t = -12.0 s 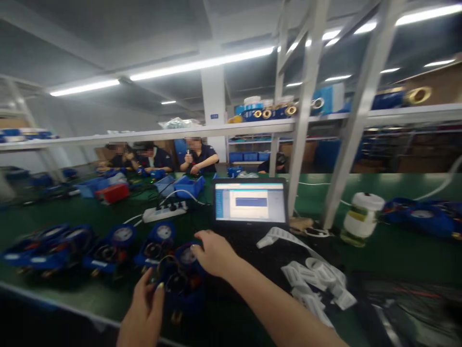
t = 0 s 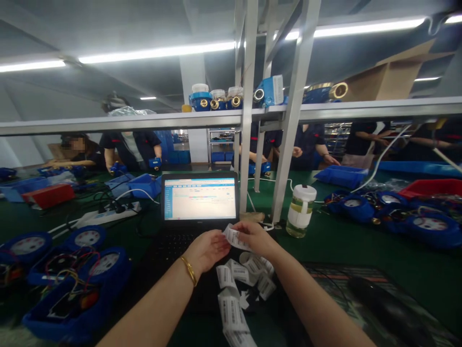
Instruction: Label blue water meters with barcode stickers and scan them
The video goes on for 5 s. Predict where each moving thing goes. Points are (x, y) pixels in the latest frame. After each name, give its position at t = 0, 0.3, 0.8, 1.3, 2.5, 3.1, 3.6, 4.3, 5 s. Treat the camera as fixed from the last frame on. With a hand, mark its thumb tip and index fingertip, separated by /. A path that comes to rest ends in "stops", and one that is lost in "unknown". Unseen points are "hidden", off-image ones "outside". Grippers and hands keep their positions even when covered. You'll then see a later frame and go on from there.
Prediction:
strip of white barcode stickers: (237, 237) (224, 236) (205, 224) (223, 225) (212, 231) (176, 212) (216, 242) (214, 244) (237, 270)
left hand: (222, 234)/(225, 235) (201, 218)/(194, 208) (152, 205)/(138, 192) (226, 239)/(217, 201) (184, 216)/(186, 203) (131, 193)/(127, 178) (193, 213)/(194, 201) (175, 208)/(165, 189) (213, 219)/(205, 202)
right hand: (237, 235)/(233, 231) (236, 240)/(234, 240) (251, 233)/(246, 238) (231, 229)/(231, 230) (236, 241)/(230, 245) (252, 231)/(241, 223) (235, 245)/(235, 251) (238, 240)/(234, 234) (236, 239)/(237, 235)

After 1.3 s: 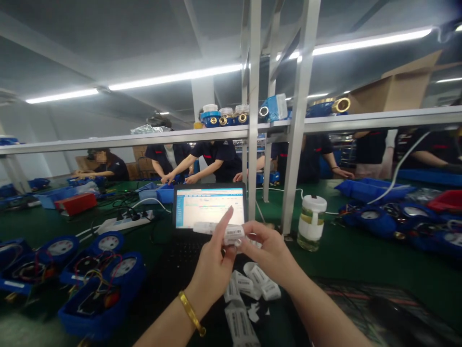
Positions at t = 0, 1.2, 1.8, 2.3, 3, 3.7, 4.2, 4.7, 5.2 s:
strip of white barcode stickers: (232, 233) (222, 240) (189, 220) (226, 250) (223, 251) (246, 276) (242, 281) (246, 286) (244, 282)
left hand: (235, 247)/(226, 211) (197, 224)/(199, 212) (153, 202)/(151, 190) (206, 220)/(206, 210) (190, 216)/(181, 199) (223, 227)/(216, 211) (213, 222)/(207, 209) (222, 237)/(209, 215) (224, 238)/(209, 215)
right hand: (240, 237)/(240, 239) (245, 251)/(239, 254) (261, 242)/(251, 233) (244, 255)/(245, 260) (247, 249)/(243, 243) (244, 246)/(245, 243) (241, 262)/(240, 252) (242, 253)/(237, 245) (241, 255)/(234, 247)

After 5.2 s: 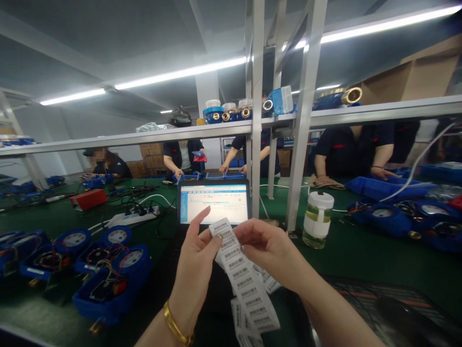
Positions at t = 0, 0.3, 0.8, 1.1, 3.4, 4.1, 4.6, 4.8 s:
blue water meter with open housing: (112, 287) (112, 287) (112, 287) (112, 287) (111, 312) (107, 309) (108, 306) (108, 305)
single barcode sticker: hidden hidden hidden hidden hidden (110, 320) (114, 310) (116, 309)
left hand: (225, 232)/(210, 210) (227, 236)/(211, 212) (232, 242)/(230, 231) (233, 246)/(233, 235) (91, 309)/(96, 320) (93, 308)/(108, 306) stops

